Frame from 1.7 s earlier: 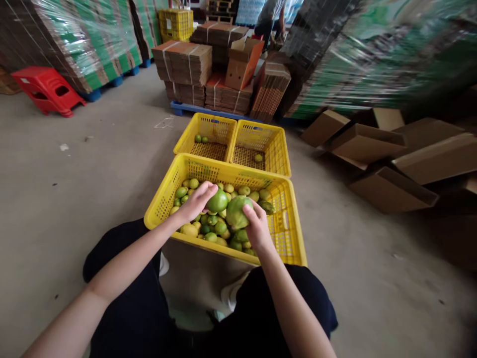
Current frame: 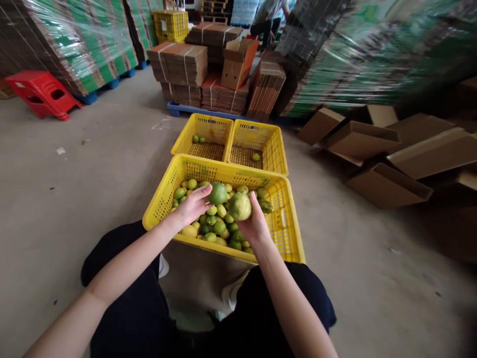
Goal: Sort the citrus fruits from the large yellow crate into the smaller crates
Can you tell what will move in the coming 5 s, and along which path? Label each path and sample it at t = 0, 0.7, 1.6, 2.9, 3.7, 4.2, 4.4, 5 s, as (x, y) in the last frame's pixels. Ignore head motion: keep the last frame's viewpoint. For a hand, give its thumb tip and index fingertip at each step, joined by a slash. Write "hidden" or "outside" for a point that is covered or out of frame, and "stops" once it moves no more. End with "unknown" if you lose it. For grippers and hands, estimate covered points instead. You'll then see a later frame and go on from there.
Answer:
round green citrus: (217, 193) (205, 198) (207, 210) (215, 191) (209, 193) (210, 193) (208, 193) (199, 192)
large bumpy light green citrus: (239, 207) (236, 208) (236, 222) hidden (237, 205) (235, 199) (235, 200) (236, 209)
left hand: (214, 184)/(220, 189) (201, 180)/(212, 190) (212, 182)/(215, 205) (224, 205)/(214, 183) (211, 183)/(216, 186) (207, 182)/(216, 185) (203, 179)/(217, 183) (195, 184)/(205, 186)
right hand: (249, 189)/(237, 194) (245, 191)/(232, 198) (245, 208)/(230, 209) unknown

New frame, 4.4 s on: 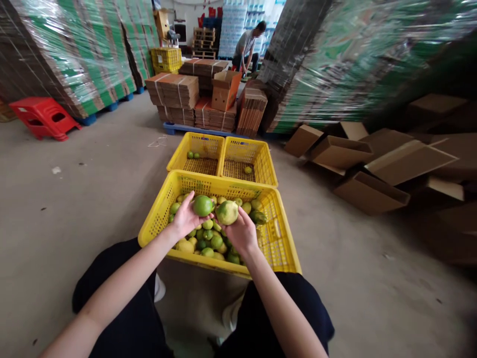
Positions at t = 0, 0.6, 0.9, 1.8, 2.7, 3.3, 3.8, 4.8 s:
round green citrus: (203, 206) (195, 204) (191, 211) (203, 216) (202, 219) (206, 176) (205, 173) (204, 166)
large bumpy light green citrus: (227, 212) (229, 221) (236, 222) (229, 227) (225, 226) (232, 230) (231, 229) (224, 153)
left hand: (197, 192)/(210, 196) (190, 198)/(200, 199) (190, 205)/(193, 207) (198, 205)/(210, 211) (197, 210)/(205, 212) (199, 176)/(205, 179) (201, 240)/(193, 242) (197, 243)/(197, 250)
right hand: (235, 205)/(227, 204) (231, 210)/(230, 212) (237, 207)/(234, 210) (231, 211)/(226, 215) (230, 211)/(220, 212) (234, 216)/(231, 218) (234, 221)/(232, 222) (212, 226)/(212, 226)

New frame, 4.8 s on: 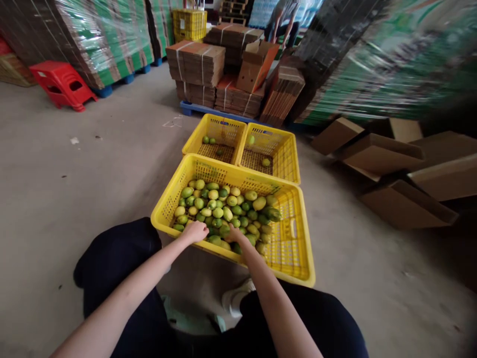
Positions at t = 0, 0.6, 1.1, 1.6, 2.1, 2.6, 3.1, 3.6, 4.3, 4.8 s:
large bumpy light green citrus: (251, 140) (276, 157) stops
dark green citrus: hidden hidden hidden hidden hidden (228, 205) (224, 202) (225, 208) (218, 210) (221, 210)
large yellow-green citrus: hidden hidden (256, 205) (269, 201) (269, 200) (263, 215) (248, 213) (250, 215) (240, 218) (240, 217)
left hand: (207, 231)/(206, 237) (207, 226)/(206, 234) (211, 227)/(207, 225) unknown
right hand: (223, 216)/(223, 216) (220, 223)/(222, 220) (258, 199)/(256, 197) (274, 196)/(266, 195) (274, 192)/(265, 194) (273, 209)/(261, 197) (238, 221)/(252, 199) (242, 221)/(253, 208) (242, 207)/(235, 209) (238, 208)/(238, 210)

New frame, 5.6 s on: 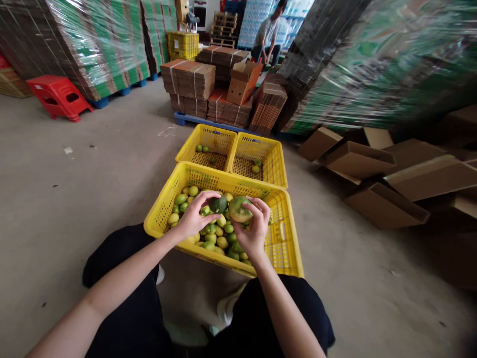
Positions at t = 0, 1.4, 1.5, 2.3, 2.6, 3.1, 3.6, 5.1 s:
dark green citrus: (218, 204) (207, 200) (205, 197) (205, 203) (204, 204) (204, 204) (205, 204) (203, 215)
large yellow-green citrus: (240, 209) (228, 207) (227, 207) (233, 216) (234, 219) (233, 217) (233, 217) (233, 225)
left hand: (222, 215)/(219, 198) (207, 192)/(203, 195) (203, 187)/(204, 192) (205, 191)/(210, 197) (202, 192)/(212, 195) (204, 191)/(207, 194) (201, 193)/(209, 198) (206, 195)/(212, 203)
right hand: (232, 214)/(242, 204) (235, 212)/(232, 199) (238, 209)/(230, 201) (238, 203)/(235, 206) (239, 206)/(235, 207) (237, 202)/(234, 205) (239, 205)/(232, 206) (235, 201)/(229, 209)

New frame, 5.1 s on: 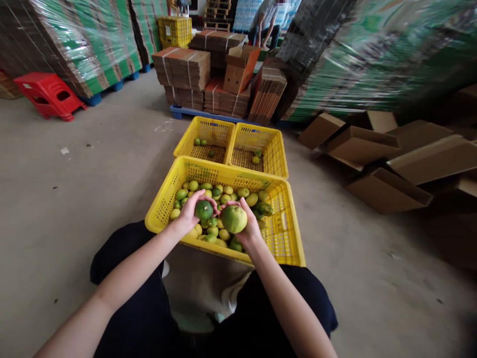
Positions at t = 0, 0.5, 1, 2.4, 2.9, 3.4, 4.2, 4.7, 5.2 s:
dark green citrus: (203, 210) (202, 206) (206, 200) (201, 195) (205, 199) (204, 203) (202, 208) (201, 203) (206, 202)
large yellow-green citrus: (234, 219) (229, 221) (231, 211) (233, 214) (232, 217) (234, 217) (233, 220) (232, 216) (231, 209)
left hand: (206, 190)/(212, 197) (201, 190)/(209, 194) (201, 191)/(212, 195) (199, 184)/(205, 190) (202, 191)/(207, 191) (207, 186)/(210, 196) (205, 188)/(207, 199) (200, 191)/(207, 193) (202, 189)/(214, 197)

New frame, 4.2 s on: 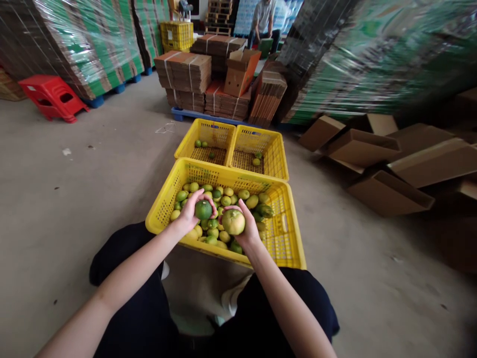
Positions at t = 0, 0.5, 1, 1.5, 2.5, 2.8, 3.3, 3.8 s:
dark green citrus: (203, 210) (201, 204) (206, 203) (213, 198) (214, 198) (214, 200) (204, 194) hidden
large yellow-green citrus: (233, 222) (233, 217) (232, 211) (235, 203) (233, 207) (235, 211) (233, 208) (239, 208)
left hand: (205, 189)/(207, 201) (200, 193)/(208, 195) (203, 190)/(214, 198) (220, 206)/(219, 191) (210, 192)/(213, 191) (214, 197)/(216, 197) (203, 185)/(210, 190) unknown
right hand: (236, 197)/(230, 208) (239, 199)/(230, 205) (236, 199)/(228, 203) (224, 209)/(236, 193) (236, 204)/(231, 196) (234, 205)/(231, 200) (238, 200)/(235, 201) (241, 203)/(241, 205)

